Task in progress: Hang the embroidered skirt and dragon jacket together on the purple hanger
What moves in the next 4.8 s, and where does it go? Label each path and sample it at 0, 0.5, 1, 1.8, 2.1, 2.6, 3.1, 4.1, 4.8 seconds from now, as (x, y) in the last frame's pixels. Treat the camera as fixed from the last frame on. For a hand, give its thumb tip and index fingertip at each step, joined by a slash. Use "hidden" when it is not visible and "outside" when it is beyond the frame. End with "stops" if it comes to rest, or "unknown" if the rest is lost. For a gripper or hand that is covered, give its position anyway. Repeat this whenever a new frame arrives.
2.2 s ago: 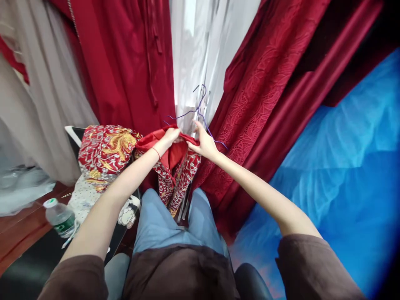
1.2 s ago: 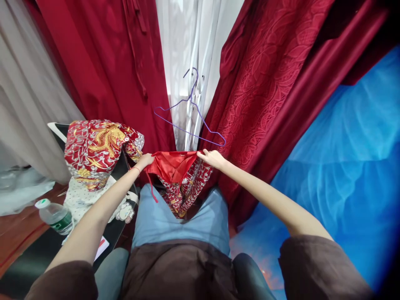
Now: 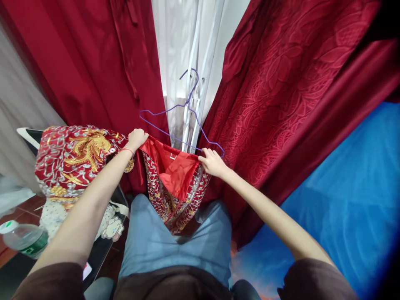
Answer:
red embroidered skirt: (175, 182) (168, 171) (168, 168) (161, 164) (171, 175) (173, 187) (181, 184) stops
left hand: (145, 134)/(142, 135) (141, 120)/(139, 124) (142, 113)/(139, 115) (148, 105)/(143, 101) (154, 126)/(155, 126) (151, 129)/(153, 129) (146, 129)/(151, 128) (149, 131)/(152, 134) (150, 133)/(153, 134)
right hand: (202, 162)/(199, 160) (207, 165)/(204, 165) (212, 166)/(209, 167) (208, 162)/(207, 162) (218, 161)/(216, 159) (220, 185)/(217, 185) (249, 164)/(239, 161) (239, 136)/(232, 128) (210, 140)/(207, 133)

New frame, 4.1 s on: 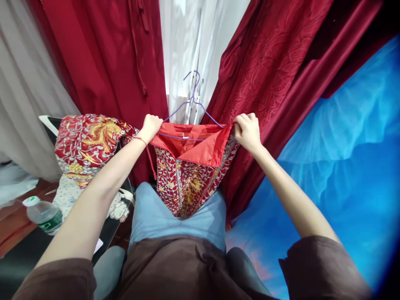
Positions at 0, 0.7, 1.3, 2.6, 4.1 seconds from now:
left hand: (158, 122)/(158, 125) (159, 123)/(160, 125) (161, 124)/(161, 126) (167, 112)/(165, 118) (173, 123)/(164, 127)
right hand: (232, 125)/(227, 119) (209, 131)/(206, 125) (178, 122)/(173, 120) (171, 114)/(172, 116) (167, 74)/(169, 82)

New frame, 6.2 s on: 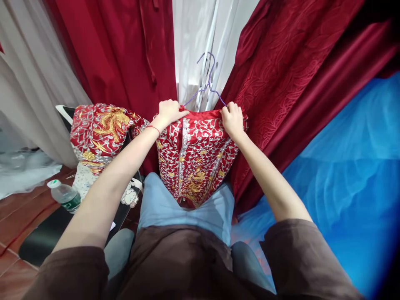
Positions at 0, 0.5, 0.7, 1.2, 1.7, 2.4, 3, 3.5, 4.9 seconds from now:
red embroidered skirt: (196, 155) (198, 153) (199, 152) (199, 154) (203, 149) stops
left hand: (188, 112)/(178, 111) (192, 113)/(187, 107) (191, 106)/(190, 99) (181, 102)/(180, 106) (188, 101)/(182, 102) (189, 101)/(183, 101) (187, 101)/(182, 102) (185, 102)/(180, 103) (185, 102)/(180, 102)
right hand: (221, 108)/(220, 113) (237, 100)/(229, 99) (233, 100)/(226, 100) (225, 120)/(222, 114) (180, 154)/(181, 158) (183, 160)/(183, 162) (182, 157)/(182, 160) (184, 158)/(184, 160) (178, 153)/(180, 156)

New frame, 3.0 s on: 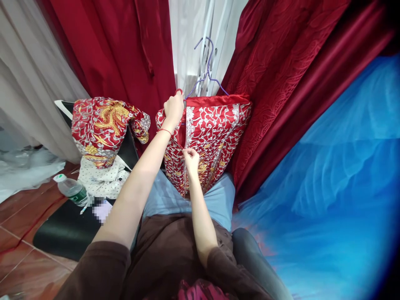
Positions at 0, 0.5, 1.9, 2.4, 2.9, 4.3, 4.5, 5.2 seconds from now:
left hand: (187, 91)/(181, 93) (184, 92)/(180, 94) (184, 93)/(179, 93) (184, 92)/(179, 94) (185, 93)/(180, 93) (180, 140)/(177, 146) (180, 145)/(177, 151) (177, 149)/(177, 151)

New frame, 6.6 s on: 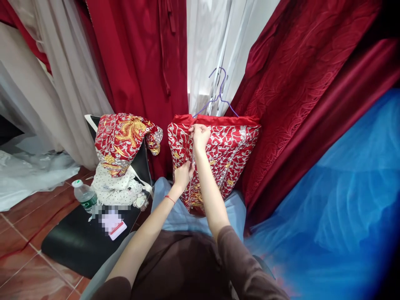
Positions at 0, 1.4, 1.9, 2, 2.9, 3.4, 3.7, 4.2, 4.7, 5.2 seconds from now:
left hand: (192, 165)/(190, 166) (192, 131)/(194, 133) (179, 143)/(187, 148) (180, 144)/(187, 149) (187, 142)/(188, 147) (186, 132)/(187, 138) (189, 137)/(188, 145) (192, 142)/(187, 150) (182, 137)/(181, 139) (187, 132)/(187, 132)
right hand: (193, 125)/(190, 128) (187, 134)/(185, 134) (186, 138)/(188, 137) (186, 139)/(188, 137) (195, 139)/(192, 145) (178, 159)/(180, 163) (187, 159)/(184, 157) (187, 134)/(186, 140) (189, 135)/(190, 141) (186, 138)/(189, 144)

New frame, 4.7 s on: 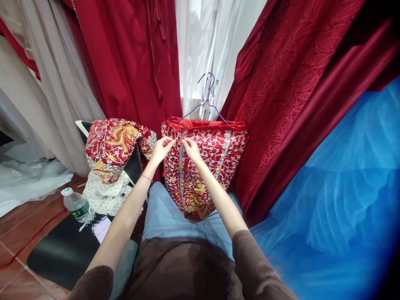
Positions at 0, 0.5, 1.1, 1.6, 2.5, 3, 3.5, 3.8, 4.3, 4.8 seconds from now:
left hand: (175, 141)/(174, 143) (180, 136)/(180, 135) (180, 138)/(182, 138) (181, 141)/(182, 144) (171, 136)/(170, 138) (181, 144)/(182, 148) (183, 134)/(184, 137) (181, 133)/(180, 136) (172, 127)/(170, 129) (182, 130)/(179, 130)
right hand: (181, 139)/(183, 144) (179, 142)/(182, 148) (180, 144)/(180, 147) (180, 146)/(181, 149) (179, 152)/(180, 156) (172, 161)/(174, 167) (181, 134)/(185, 137) (184, 133)/(186, 137) (192, 127)/(191, 131) (190, 139)/(187, 136)

